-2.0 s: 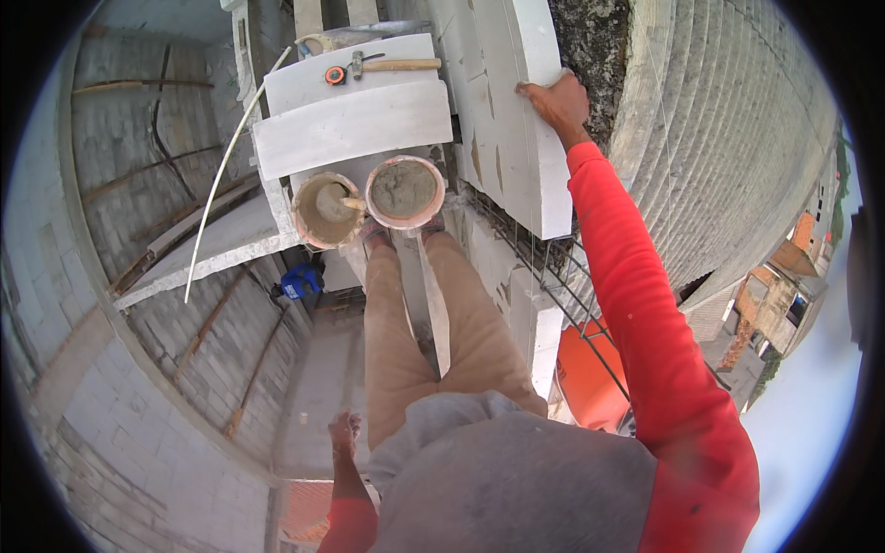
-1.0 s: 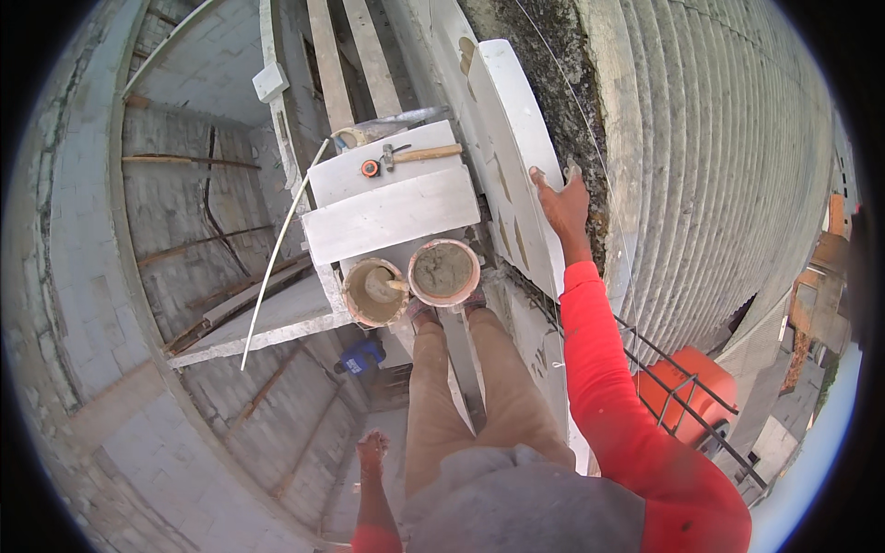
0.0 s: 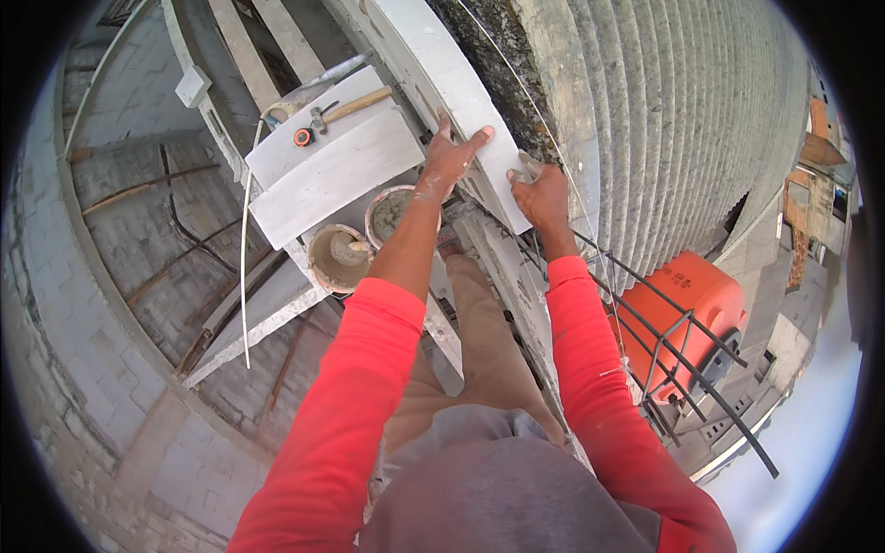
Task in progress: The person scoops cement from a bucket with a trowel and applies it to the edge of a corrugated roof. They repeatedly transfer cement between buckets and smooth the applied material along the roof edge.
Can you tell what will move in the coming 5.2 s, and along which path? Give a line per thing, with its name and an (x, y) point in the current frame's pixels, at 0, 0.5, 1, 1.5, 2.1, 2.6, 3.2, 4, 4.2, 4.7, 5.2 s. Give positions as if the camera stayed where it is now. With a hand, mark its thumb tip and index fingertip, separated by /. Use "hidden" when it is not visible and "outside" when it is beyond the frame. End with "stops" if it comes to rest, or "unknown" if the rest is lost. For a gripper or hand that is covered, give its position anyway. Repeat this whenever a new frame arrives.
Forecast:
pink bucket of grey cement: (391, 216) (391, 216) (391, 216) (391, 216) (391, 216) (391, 216) (391, 216) (391, 216) (391, 216) (395, 225) (375, 223)
left hand: (491, 132)/(443, 121) (489, 132)/(442, 119) (491, 132)/(441, 116) (491, 134)/(442, 121) (491, 136)/(440, 118) (488, 136)/(445, 120) (437, 197)/(429, 192) (405, 247)/(393, 259) (391, 248)/(386, 256) (407, 258)/(406, 261) (399, 229)/(399, 235)
right hand: (514, 178)/(522, 160) (511, 176)/(520, 161) (514, 175)/(523, 159) (515, 176)/(526, 167) (511, 178)/(524, 167) (510, 179)/(522, 169) (498, 201)/(504, 175) (493, 182)/(494, 154) (493, 182)/(492, 153) (488, 181)/(493, 151) (487, 197)/(488, 155)

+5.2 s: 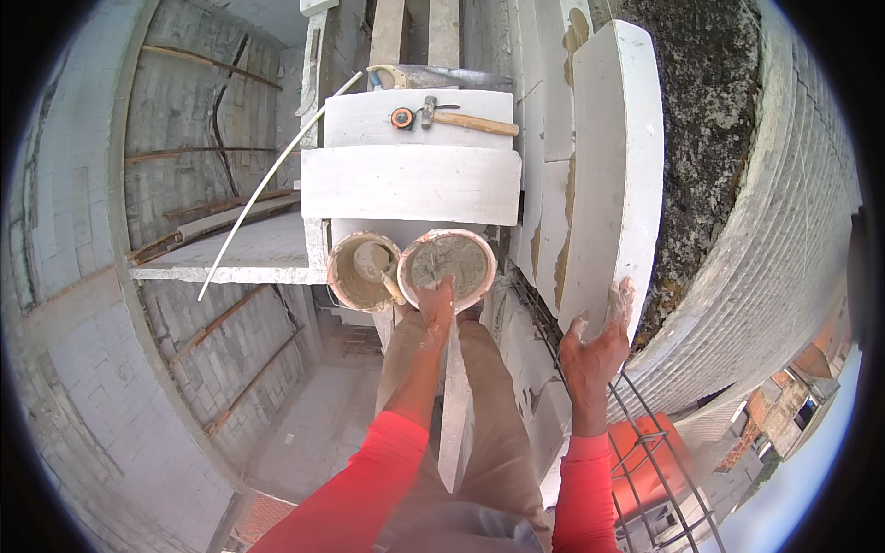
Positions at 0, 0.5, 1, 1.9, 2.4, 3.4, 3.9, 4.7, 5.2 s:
pink bucket of grey cement: (447, 270) (434, 273) (392, 123) (423, 30) (434, 37) stops
left hand: (448, 278)/(441, 282) (388, 249)/(386, 246) (347, 93)/(353, 107) outside/(404, 2) (411, 13)/(419, 14) (586, 265)/(570, 260) (549, 272)/(536, 277) (359, 326)/(362, 326) (308, 327)/(313, 325)
right hand: (587, 320)/(616, 283) (593, 329)/(615, 305) (729, 73)/(785, 94) (735, 95)/(794, 109) unknown

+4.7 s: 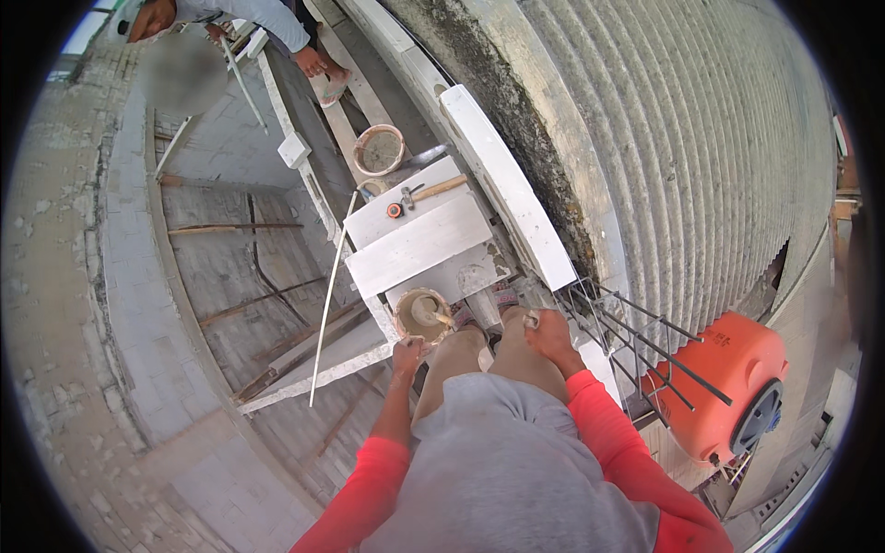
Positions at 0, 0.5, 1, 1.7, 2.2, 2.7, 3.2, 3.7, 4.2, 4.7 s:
bucket of tan mortar with trowel: (423, 317) (423, 317) (423, 317) (423, 317) (420, 324) (389, 410) (432, 454) (408, 430) (360, 382) (366, 367)
left hand: (420, 339)/(423, 340) (389, 351)/(392, 351) (413, 335)/(419, 344) (433, 359)/(433, 363) (415, 337)/(417, 338) (384, 437)/(391, 439) (413, 484)/(420, 480) (392, 468)/(403, 465) (351, 428)/(361, 427) (338, 362)/(349, 362)
right hand: (527, 328)/(532, 327) (530, 322)/(531, 322) (534, 330)/(542, 342) (491, 329)/(493, 325) (421, 205)/(427, 191) (525, 37)/(560, 19) (518, 54)/(548, 38) (459, 4)/outside (459, 6)/outside (467, 8)/outside

